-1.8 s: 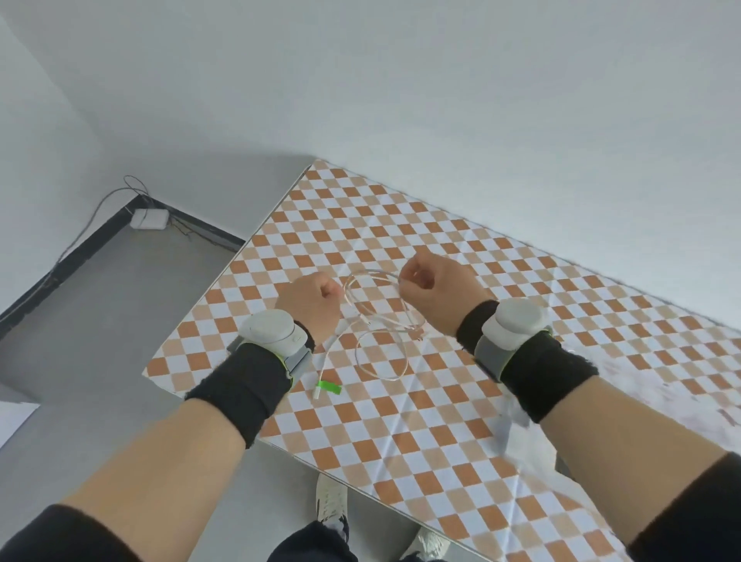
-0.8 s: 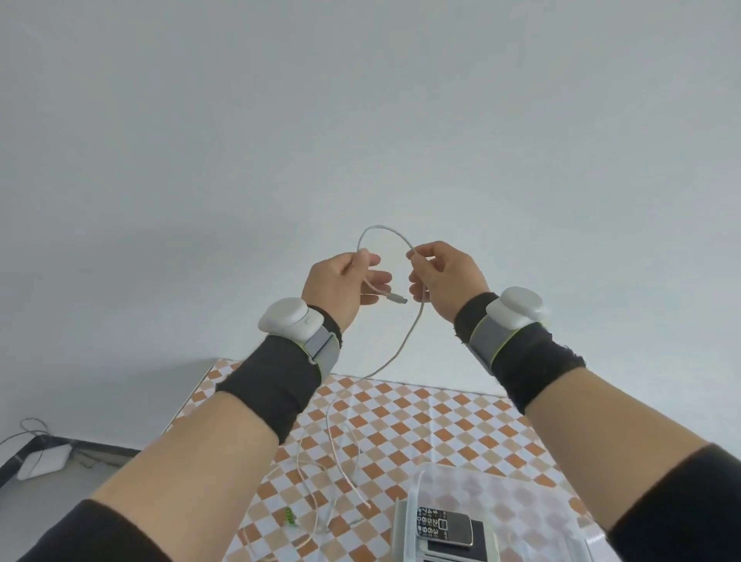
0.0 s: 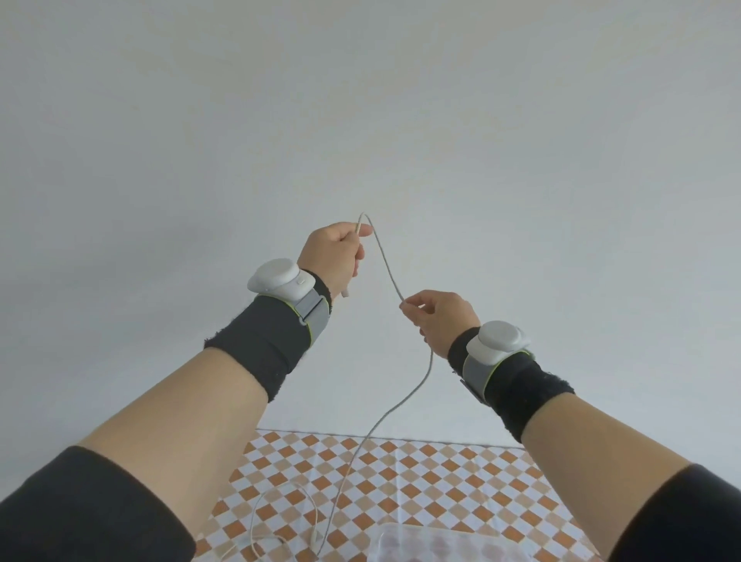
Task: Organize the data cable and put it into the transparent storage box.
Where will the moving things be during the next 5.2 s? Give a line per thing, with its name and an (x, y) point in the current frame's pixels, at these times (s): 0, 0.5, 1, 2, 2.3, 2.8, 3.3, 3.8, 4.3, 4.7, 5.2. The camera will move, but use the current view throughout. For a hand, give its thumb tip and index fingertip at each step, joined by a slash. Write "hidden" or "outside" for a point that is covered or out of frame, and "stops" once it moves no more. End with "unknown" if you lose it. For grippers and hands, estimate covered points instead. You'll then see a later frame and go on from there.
white data cable with green tag: (405, 400) (418, 347) (414, 355) (389, 302) (371, 280) (327, 275) (289, 306) (334, 330) (375, 304) (356, 276) (348, 307)
left hand: (349, 237)/(372, 236) (381, 221)/(390, 231) (373, 264)/(382, 280) (316, 252)/(327, 255) (311, 238)/(324, 241) (291, 238)/(299, 242) (283, 263)/(291, 270) (324, 288)/(340, 295) (318, 273)/(336, 283) (296, 263)/(311, 270) (331, 279)/(335, 281)
right hand: (405, 302)/(404, 310) (392, 266)/(383, 283) (384, 263)/(396, 269) (394, 311)/(396, 319) (352, 316)/(377, 304) (324, 327)/(315, 336) (297, 292)/(299, 301) (329, 283)/(347, 283) (399, 315)/(401, 307) (404, 333)/(416, 330) (367, 355)/(366, 359)

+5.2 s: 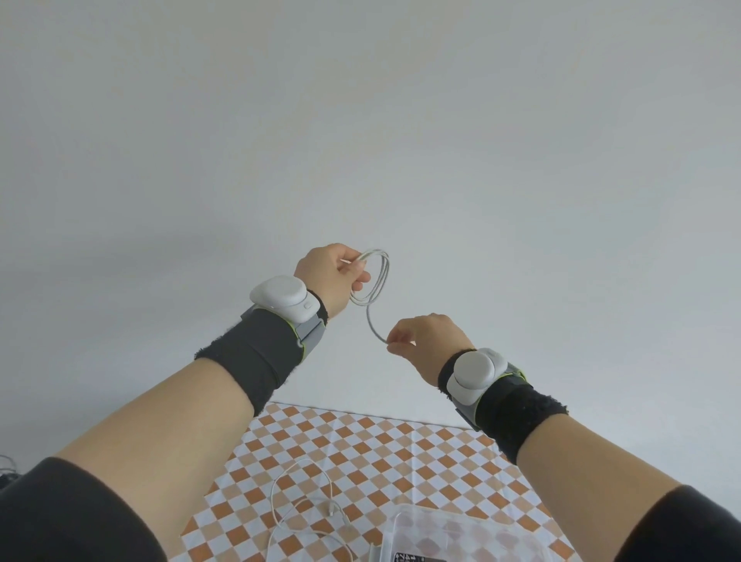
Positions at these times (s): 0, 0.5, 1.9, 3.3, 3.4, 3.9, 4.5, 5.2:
white data cable with green tag: (374, 290) (386, 337) (392, 324) (369, 319) (366, 310) (369, 305) (363, 297) (379, 292)
left hand: (358, 260)/(362, 262) (389, 283)/(393, 300) (365, 301)/(378, 306) (343, 292)/(352, 299) (338, 289)/(346, 294) (339, 291)/(345, 296) (332, 282)/(342, 290) (355, 284)/(362, 291)
right hand: (392, 339)/(390, 344) (384, 305)/(381, 303) (415, 295)/(413, 300) (376, 308)/(377, 326) (381, 308)/(378, 319) (379, 308)/(379, 300) (389, 308)/(386, 309) (391, 299)/(390, 298)

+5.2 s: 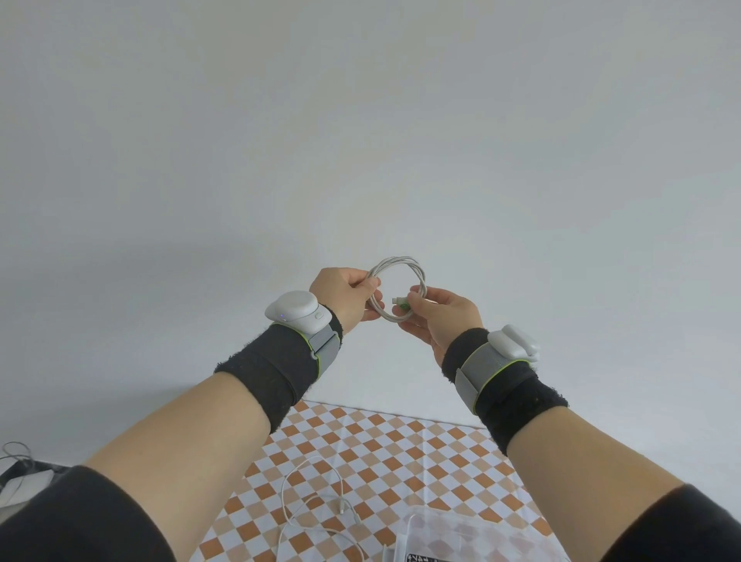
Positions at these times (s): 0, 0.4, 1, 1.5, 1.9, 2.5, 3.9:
white data cable with green tag: (397, 289) (389, 288) (396, 290) (388, 307) (405, 359) (449, 467) outside
left hand: (372, 281)/(379, 288) (363, 283)/(365, 296) (376, 291)/(370, 292) (364, 309)/(369, 305) (382, 351)/(389, 350) (429, 452)/(432, 452) (376, 508)/(395, 510)
right hand: (409, 296)/(408, 295) (405, 292)/(403, 294) (406, 297)/(408, 299) (406, 309)/(409, 302) (418, 354)/(418, 363) (461, 459)/(459, 466) outside

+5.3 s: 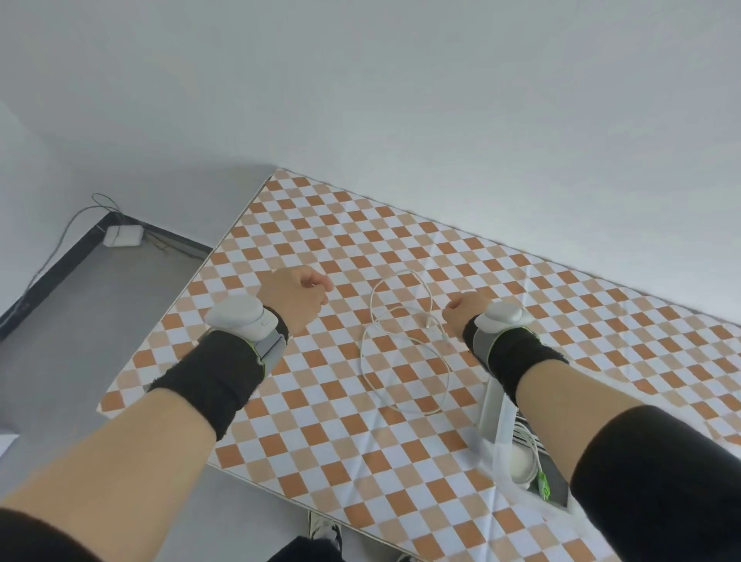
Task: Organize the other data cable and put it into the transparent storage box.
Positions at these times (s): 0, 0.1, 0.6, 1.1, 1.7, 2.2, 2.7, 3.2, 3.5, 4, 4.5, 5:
plain white data cable: (405, 336) (405, 336) (396, 336) (425, 336) outside outside hidden hidden hidden hidden hidden hidden
left hand: (315, 285)/(333, 288) (317, 286)/(336, 290) (319, 289)/(336, 293) (424, 216)/(451, 214) (672, 19)/(665, 16) outside outside outside outside outside outside outside
right hand: (446, 305)/(447, 313) (438, 307)/(447, 312) (422, 294)/(420, 299) (450, 231)/(447, 226) (682, 26)/outside (697, 95)/(694, 101) outside outside outside outside outside outside

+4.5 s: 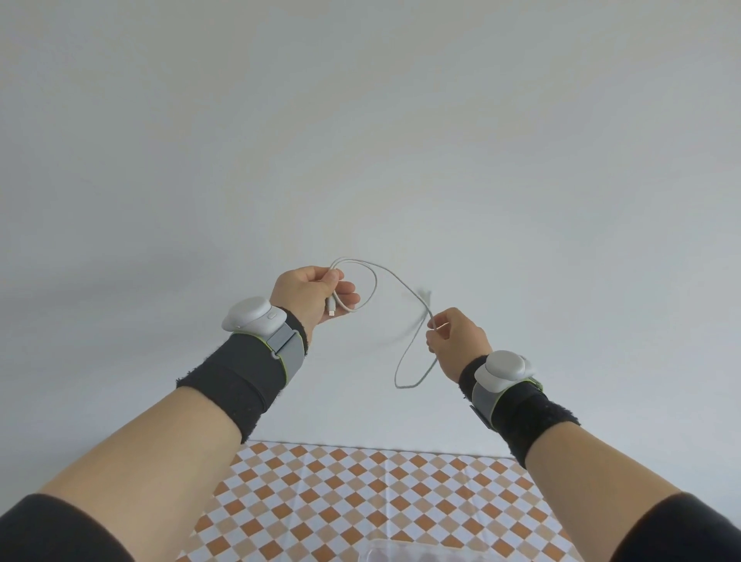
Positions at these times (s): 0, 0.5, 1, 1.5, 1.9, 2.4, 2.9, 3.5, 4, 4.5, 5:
plain white data cable: (399, 284) (371, 338) (369, 326) (371, 350) (375, 351) (376, 358) (368, 344) (369, 319) (366, 328) (363, 344) (373, 336)
left hand: (335, 277)/(342, 282) (370, 290)/(377, 292) (361, 318)/(357, 339) (368, 314)/(375, 328) (367, 327)/(363, 343) (360, 332)/(366, 346) (341, 323)/(350, 334) (341, 306)/(344, 307) (350, 321)/(343, 319) (351, 325)/(343, 324) (345, 326)/(341, 344)
right hand: (433, 331)/(430, 329) (388, 351)/(379, 354) (376, 336)/(375, 333) (379, 328)/(372, 321) (388, 334)/(386, 346) (372, 331)/(384, 352) (390, 325)/(391, 339) (393, 360)/(389, 360) (383, 347)/(371, 334) (376, 337)/(373, 346) (392, 321)/(385, 327)

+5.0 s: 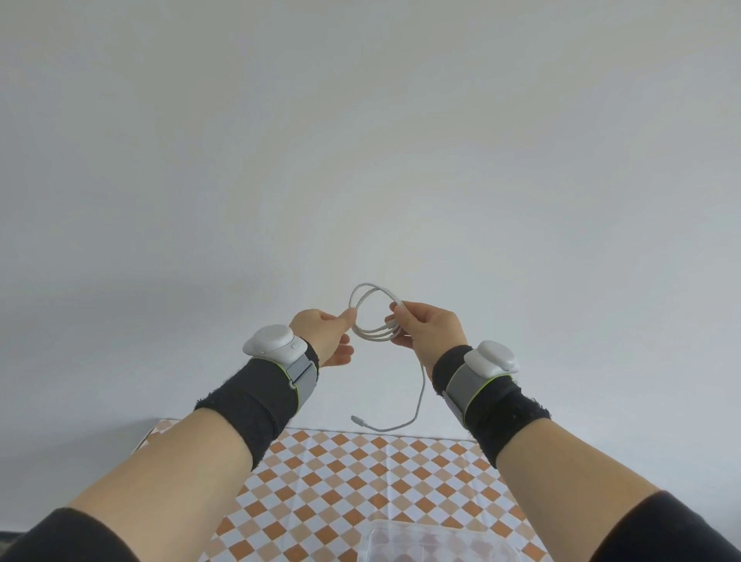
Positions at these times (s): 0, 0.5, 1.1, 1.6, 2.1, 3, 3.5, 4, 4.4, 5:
plain white data cable: (377, 321) (379, 290) (380, 307) (372, 339) (363, 338) (363, 357) (361, 357) (354, 361) (357, 359) (353, 369)
left hand: (350, 311)/(345, 329) (382, 354)/(401, 395) (336, 308)/(350, 312) (352, 310)/(358, 316) (331, 304)/(331, 305) (363, 321)/(375, 322) (352, 322)/(348, 329) (359, 333)/(352, 340) (362, 324)/(346, 320) (354, 326)/(360, 332)
right hand: (396, 306)/(390, 312) (403, 292)/(392, 290) (406, 304)/(402, 308) (388, 322)/(383, 328) (386, 326)/(382, 331) (373, 338)/(371, 350) (383, 338)/(378, 348) (371, 335)/(365, 344) (375, 332)/(369, 338) (370, 339)/(369, 352)

